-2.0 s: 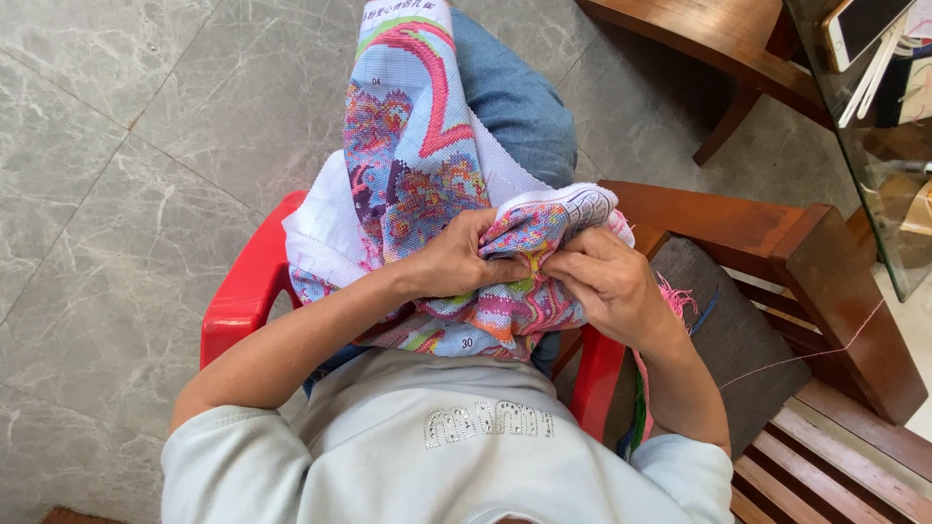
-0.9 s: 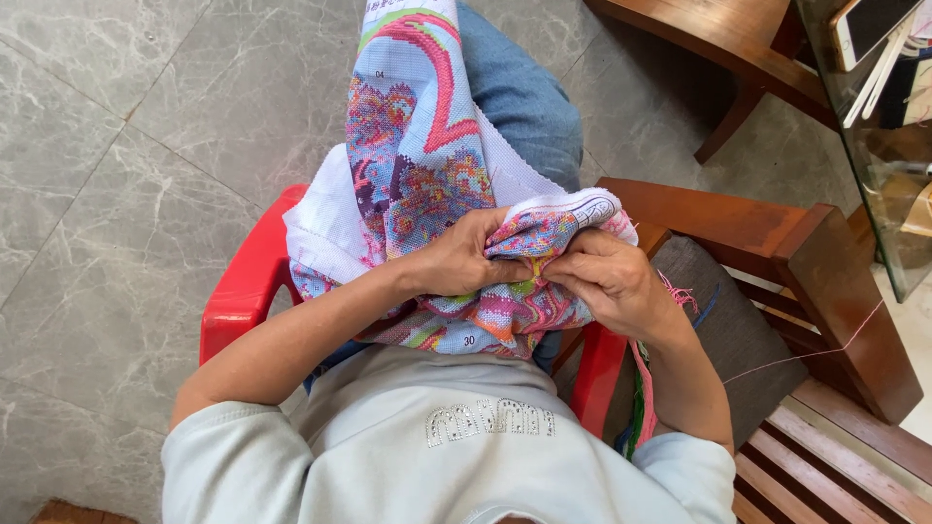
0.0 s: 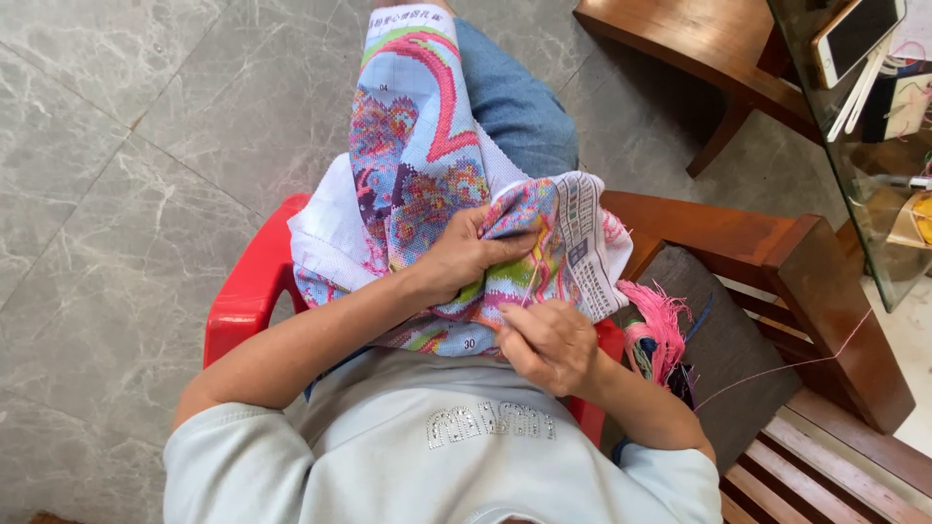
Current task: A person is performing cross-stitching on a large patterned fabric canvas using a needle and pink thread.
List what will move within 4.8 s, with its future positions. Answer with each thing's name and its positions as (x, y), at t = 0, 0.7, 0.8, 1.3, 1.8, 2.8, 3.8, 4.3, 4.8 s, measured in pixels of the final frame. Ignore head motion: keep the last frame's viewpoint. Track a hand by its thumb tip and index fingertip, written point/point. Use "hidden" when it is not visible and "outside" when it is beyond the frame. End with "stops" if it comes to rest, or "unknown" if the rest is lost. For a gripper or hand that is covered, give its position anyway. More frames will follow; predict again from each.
needle with pink thread: (511, 306) (563, 275) (575, 270) (519, 326) (593, 266) (591, 269) (584, 265) stops
left hand: (539, 243)/(539, 227) (538, 271)/(542, 234) (537, 273)/(541, 237) (536, 264)/(533, 232) (552, 276)/(568, 240) (589, 274)/(588, 279) (572, 272)/(584, 275) (566, 263)/(578, 273) (559, 286)/(581, 266)
right hand: (498, 333)/(498, 335) (574, 281)/(562, 276) (592, 270)/(578, 265) (526, 352)/(512, 349) (619, 256)/(620, 258) (606, 264)/(601, 265) (600, 256)/(599, 258) stops

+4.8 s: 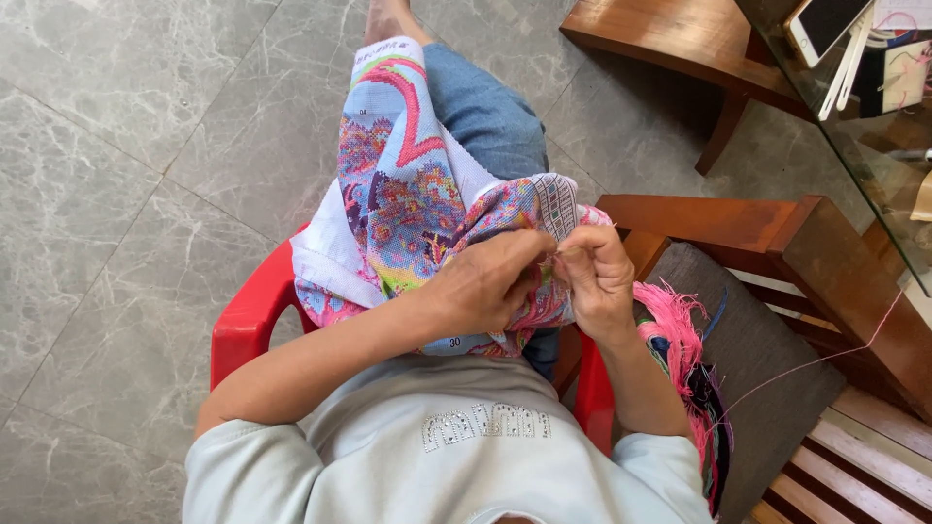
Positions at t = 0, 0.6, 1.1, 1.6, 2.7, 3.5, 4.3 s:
patterned cross-stitch canvas: (425, 218) (425, 218) (426, 215) (426, 213) (407, 206) stops
needle with pink thread: (555, 253) (577, 256) (555, 270) (512, 281) (493, 246) (497, 234) (489, 242)
left hand: (535, 278)/(552, 256) (505, 244)/(486, 196) (497, 276)/(500, 251) (507, 256)/(502, 222) (481, 223)/(481, 190) (484, 258)/(483, 206) (489, 254)/(488, 209)
right hand: (572, 244)/(567, 247) (590, 248)/(579, 252) (588, 258)/(585, 260) (522, 284)/(512, 281) (499, 258)/(496, 257) (515, 228)/(505, 230) (511, 259)/(499, 248)

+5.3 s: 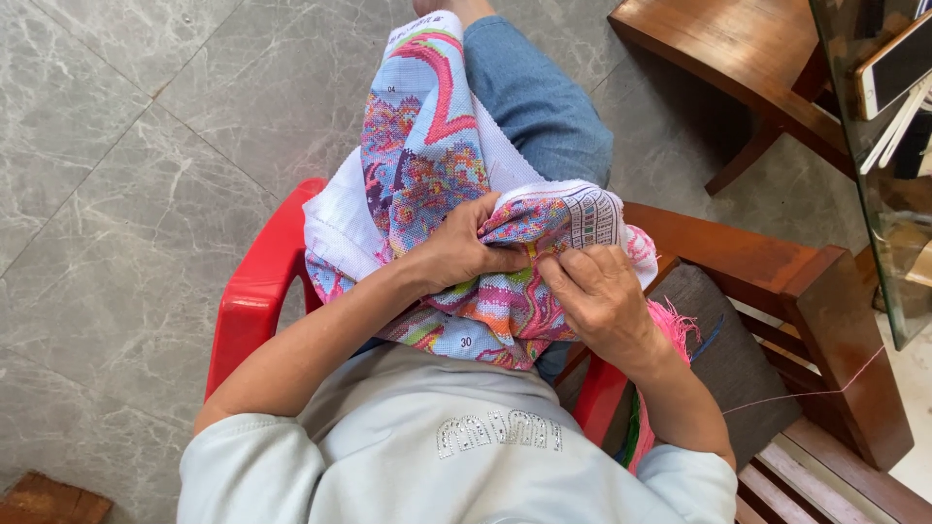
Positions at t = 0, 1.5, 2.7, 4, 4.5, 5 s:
needle with pink thread: (536, 258) (528, 260) (542, 302) (543, 269) stops
left hand: (531, 264)/(533, 218) (530, 259)/(540, 218) (540, 258)/(546, 218) (529, 278)/(543, 231) (530, 279)/(546, 233) (527, 279)/(539, 238)
right hand: (557, 273)/(540, 266) (535, 274)/(520, 266) (536, 327)/(532, 322) (564, 276)/(547, 270) stops

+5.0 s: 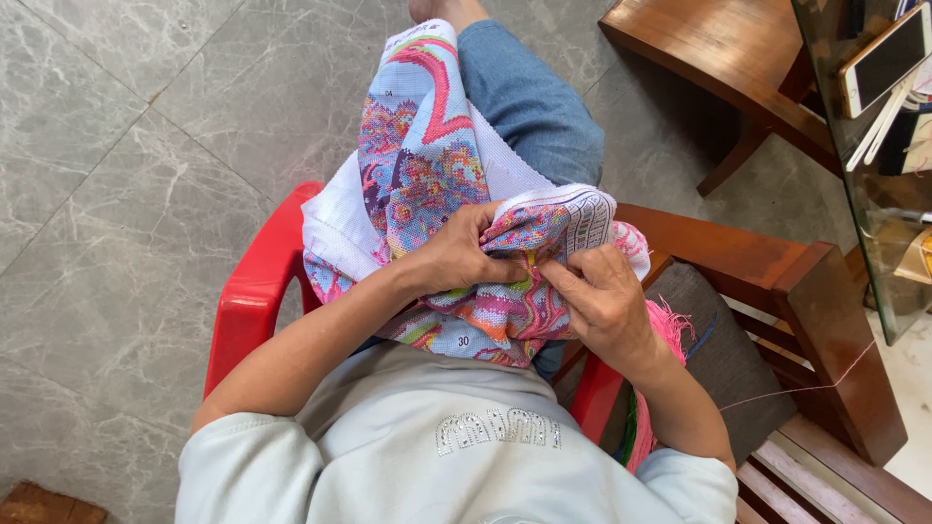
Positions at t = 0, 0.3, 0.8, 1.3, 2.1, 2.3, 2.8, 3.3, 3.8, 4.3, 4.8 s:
patterned cross-stitch canvas: (440, 201) (441, 201) (442, 202) (445, 201) (446, 207) (452, 207) (451, 211) (451, 212) (451, 207) (451, 212) (391, 291)
needle with pink thread: (536, 263) (537, 262) (532, 263) (528, 263) (591, 252) (607, 249) (648, 241) hidden hidden hidden hidden
left hand: (525, 276)/(536, 235) (525, 276)/(539, 230) (528, 276)/(539, 229) (533, 275)/(539, 240) (530, 279)/(525, 269) (534, 269)/(526, 252) (542, 267)/(545, 232) (535, 277)/(547, 246) (545, 272)/(547, 242) (552, 287)/(535, 257) (462, 327)/(436, 309)
right hand: (562, 274)/(544, 271) (562, 271)/(543, 268) (555, 278)/(537, 268) (545, 274)/(538, 269) (555, 265)/(544, 268) (560, 266)/(558, 268) (658, 251)/(650, 240) (592, 318)/(588, 285) (586, 275)/(583, 260) (582, 271)/(577, 272) (582, 262)/(569, 278)

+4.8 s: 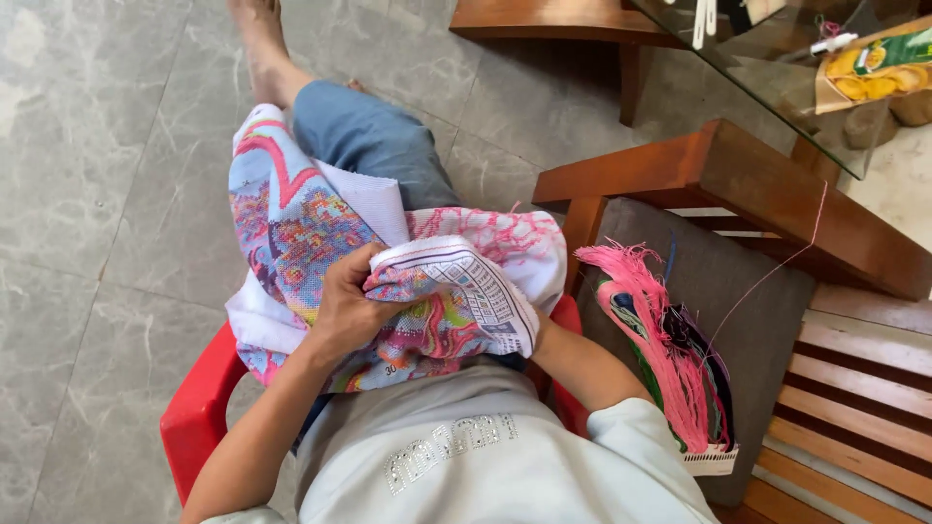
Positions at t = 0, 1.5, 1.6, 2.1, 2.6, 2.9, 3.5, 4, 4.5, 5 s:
patterned cross-stitch canvas: (357, 269) (443, 222) (443, 224) (466, 197) stops
needle with pink thread: hidden (533, 267) (542, 266) (591, 248) (539, 283) (536, 279) stops
left hand: (428, 296)/(401, 281) (459, 331)/(445, 286) (485, 326)/(458, 283) (525, 294)/(510, 259) (524, 290)/(511, 264) stops
right hand: (538, 220)/(532, 238) (550, 283)/(530, 272) (554, 286)/(541, 275) (606, 243)/(601, 251) (553, 291)/(547, 291) (558, 289)/(541, 285) (562, 293)/(539, 285) (563, 292)/(539, 287) (557, 294)/(538, 285) (543, 288)/(538, 281)

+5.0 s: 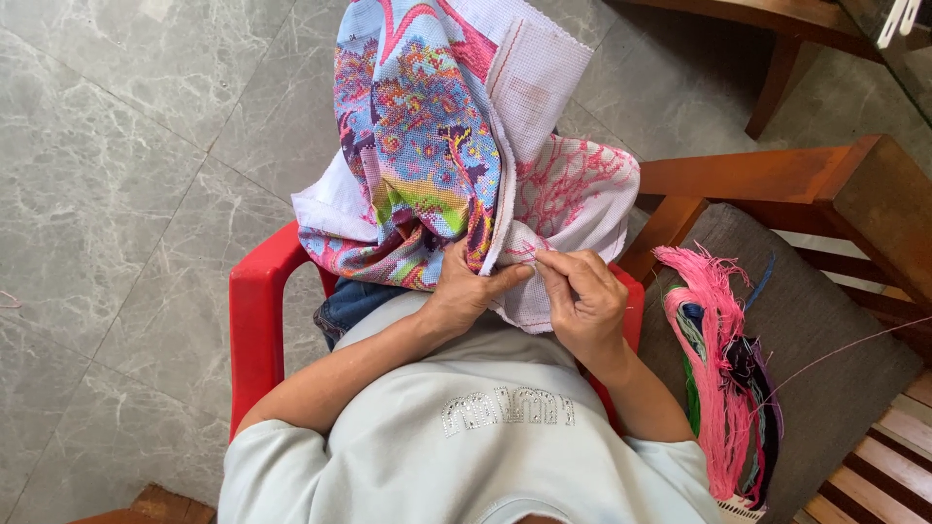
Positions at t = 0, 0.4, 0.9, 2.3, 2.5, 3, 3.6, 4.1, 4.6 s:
needle with pink thread: (534, 256) (543, 254) (540, 253) (537, 257) (529, 259) (523, 266) (533, 225) (572, 237) (557, 236)
right hand: (542, 263)/(536, 255) (561, 264)/(549, 256) (558, 266)/(545, 255) (545, 259)/(545, 236) (535, 284)/(536, 232) (524, 273)/(530, 239) (547, 207)/(549, 213) (576, 237)/(578, 238) (563, 251)/(550, 223)

